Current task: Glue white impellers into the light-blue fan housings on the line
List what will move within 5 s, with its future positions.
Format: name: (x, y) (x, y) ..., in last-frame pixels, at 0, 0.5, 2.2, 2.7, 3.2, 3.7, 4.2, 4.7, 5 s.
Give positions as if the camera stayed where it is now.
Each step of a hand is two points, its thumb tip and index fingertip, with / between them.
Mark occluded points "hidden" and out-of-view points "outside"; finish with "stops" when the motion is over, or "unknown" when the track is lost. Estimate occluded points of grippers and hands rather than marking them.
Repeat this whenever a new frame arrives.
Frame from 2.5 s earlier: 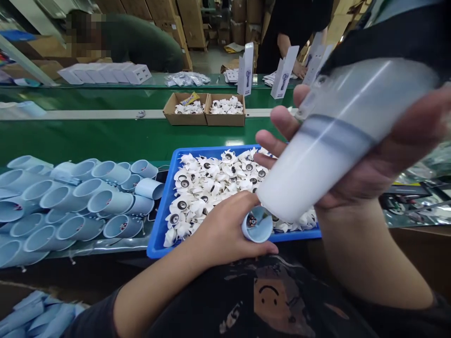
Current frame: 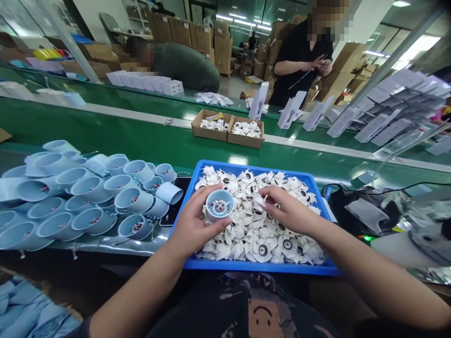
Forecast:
translucent white glue dispenser with black tape: (412, 248) (412, 248) (412, 248) (418, 225) (422, 205) (374, 203) (370, 205) stops
light-blue fan housing: (219, 206) (248, 230) (214, 158) stops
light-blue fan housing: hidden hidden (171, 195) (177, 167) (269, 252) (282, 264) (248, 230) (214, 208) (214, 206)
white impeller: (261, 200) (258, 227) hidden hidden hidden hidden hidden hidden hidden
left hand: (230, 219)/(224, 188) (256, 237)/(260, 209) (164, 196)/(179, 186) (185, 178)/(171, 147) (293, 291)/(294, 242) (310, 291)/(299, 256) (266, 252)/(262, 212) (229, 218)/(220, 188) (226, 216)/(217, 189)
right hand: (265, 206)/(256, 200) (259, 227)/(251, 221) unknown

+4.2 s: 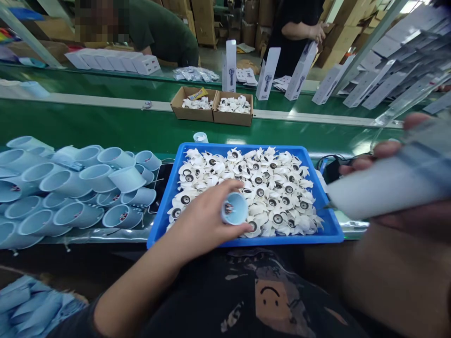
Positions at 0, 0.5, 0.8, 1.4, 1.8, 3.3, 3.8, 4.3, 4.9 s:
light-blue fan housing: (235, 208) (196, 192) (197, 189) (214, 193) (228, 209) (227, 137) stops
light-blue fan housing: hidden hidden hidden hidden hidden hidden (80, 111) (248, 224) (261, 240)
white impeller: hidden hidden hidden (239, 190) (236, 205) hidden hidden hidden hidden
left hand: (250, 228)/(244, 189) (211, 199)/(196, 168) (208, 197)/(192, 170) (216, 206)/(207, 173) (235, 218)/(235, 189) (139, 153)/(128, 141) (154, 158)/(142, 140) (248, 240)/(266, 205) (282, 261)/(274, 230)

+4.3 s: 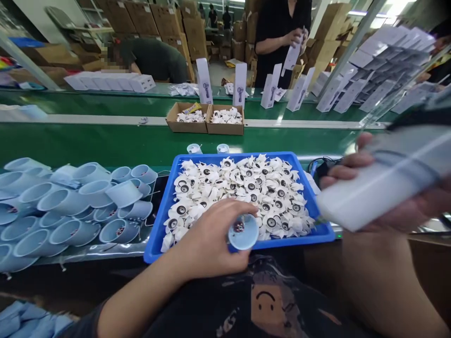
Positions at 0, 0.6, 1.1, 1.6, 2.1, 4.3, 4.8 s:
translucent white glue dispenser with black tape: hidden hidden (325, 198) (340, 196) (340, 196) (340, 196) (343, 187)
light-blue fan housing: (243, 231) (254, 247) (214, 220) (186, 207) (190, 208) (252, 150) (252, 150)
light-blue fan housing: (124, 193) (124, 193) (124, 193) (124, 193) (124, 193) (113, 193) (119, 167)
left hand: (240, 245)/(255, 210) (271, 262)/(263, 233) (230, 229)/(227, 200) (205, 208)/(196, 193) (206, 212)/(197, 195) (138, 197)/(131, 187) (145, 178)/(102, 147)

